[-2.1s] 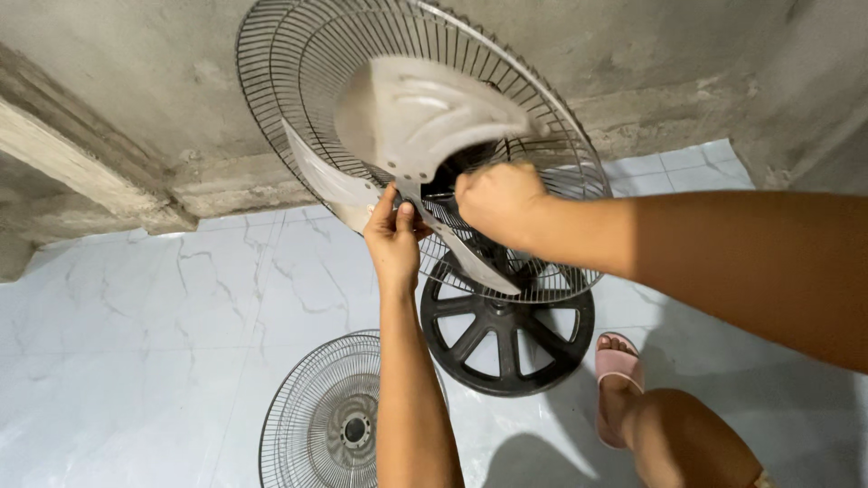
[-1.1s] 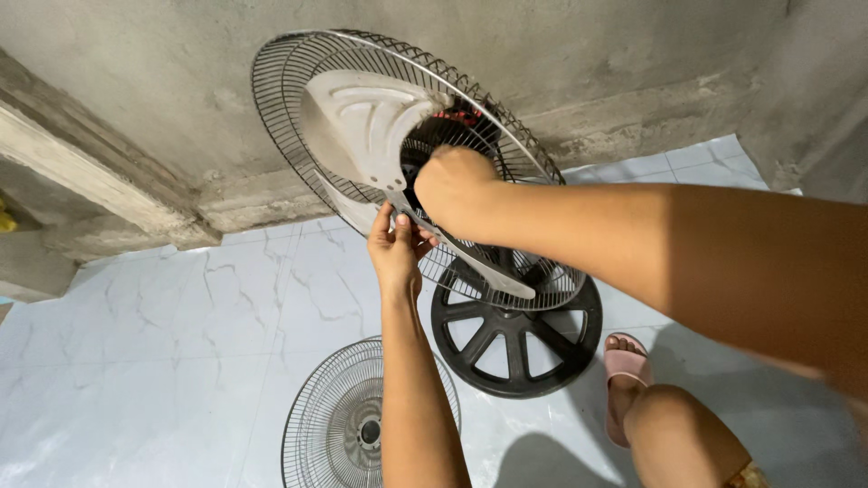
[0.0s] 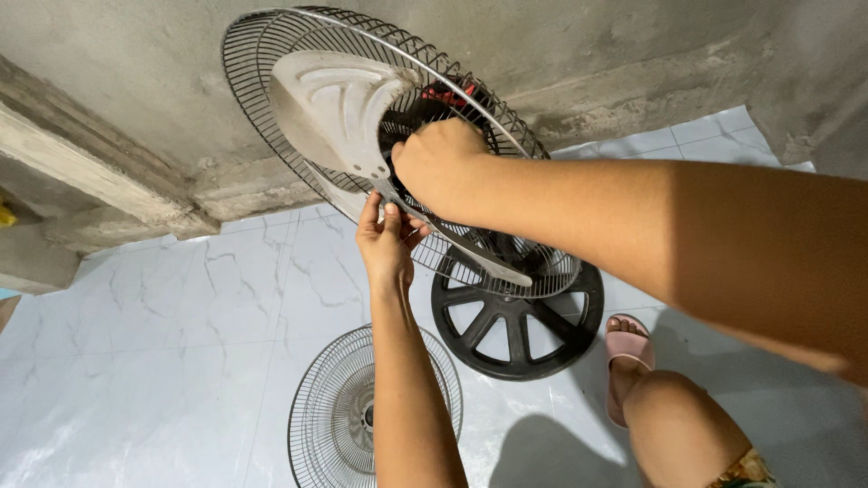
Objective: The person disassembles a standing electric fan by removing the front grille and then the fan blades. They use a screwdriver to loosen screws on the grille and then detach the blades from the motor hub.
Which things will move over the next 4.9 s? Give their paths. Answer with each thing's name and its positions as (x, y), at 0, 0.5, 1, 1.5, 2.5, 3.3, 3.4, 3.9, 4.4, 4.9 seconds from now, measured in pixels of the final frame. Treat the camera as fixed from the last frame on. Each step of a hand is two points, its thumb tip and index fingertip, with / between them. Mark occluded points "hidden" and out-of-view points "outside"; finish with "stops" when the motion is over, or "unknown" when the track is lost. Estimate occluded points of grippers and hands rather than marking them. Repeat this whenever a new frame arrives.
right hand: (421, 182)/(422, 161) (448, 196)/(444, 185) (427, 186)/(425, 168) (436, 191)/(436, 173) (439, 189)/(439, 175) (441, 187)/(440, 178) (440, 187)/(437, 175) (421, 201)/(419, 172) (451, 200)/(457, 198) (448, 189)/(452, 176)

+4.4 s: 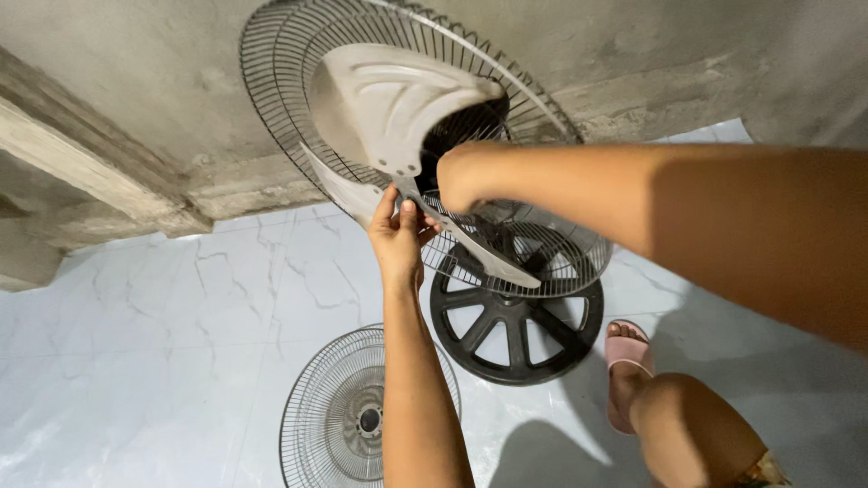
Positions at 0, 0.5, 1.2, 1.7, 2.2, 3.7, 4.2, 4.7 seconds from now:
right hand: (471, 201)/(476, 200) (467, 190)/(471, 177) (471, 186)/(468, 176) (467, 182)/(460, 165) (476, 194)/(473, 187) (455, 205)/(470, 194) (484, 206)/(486, 203) (473, 192)/(479, 183)

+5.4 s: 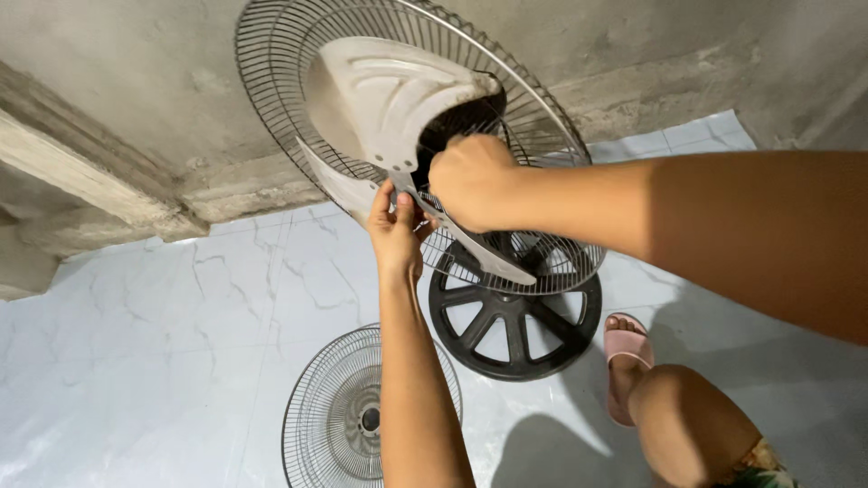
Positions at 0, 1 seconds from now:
right hand: (457, 200)/(458, 181) (467, 197)/(470, 199)

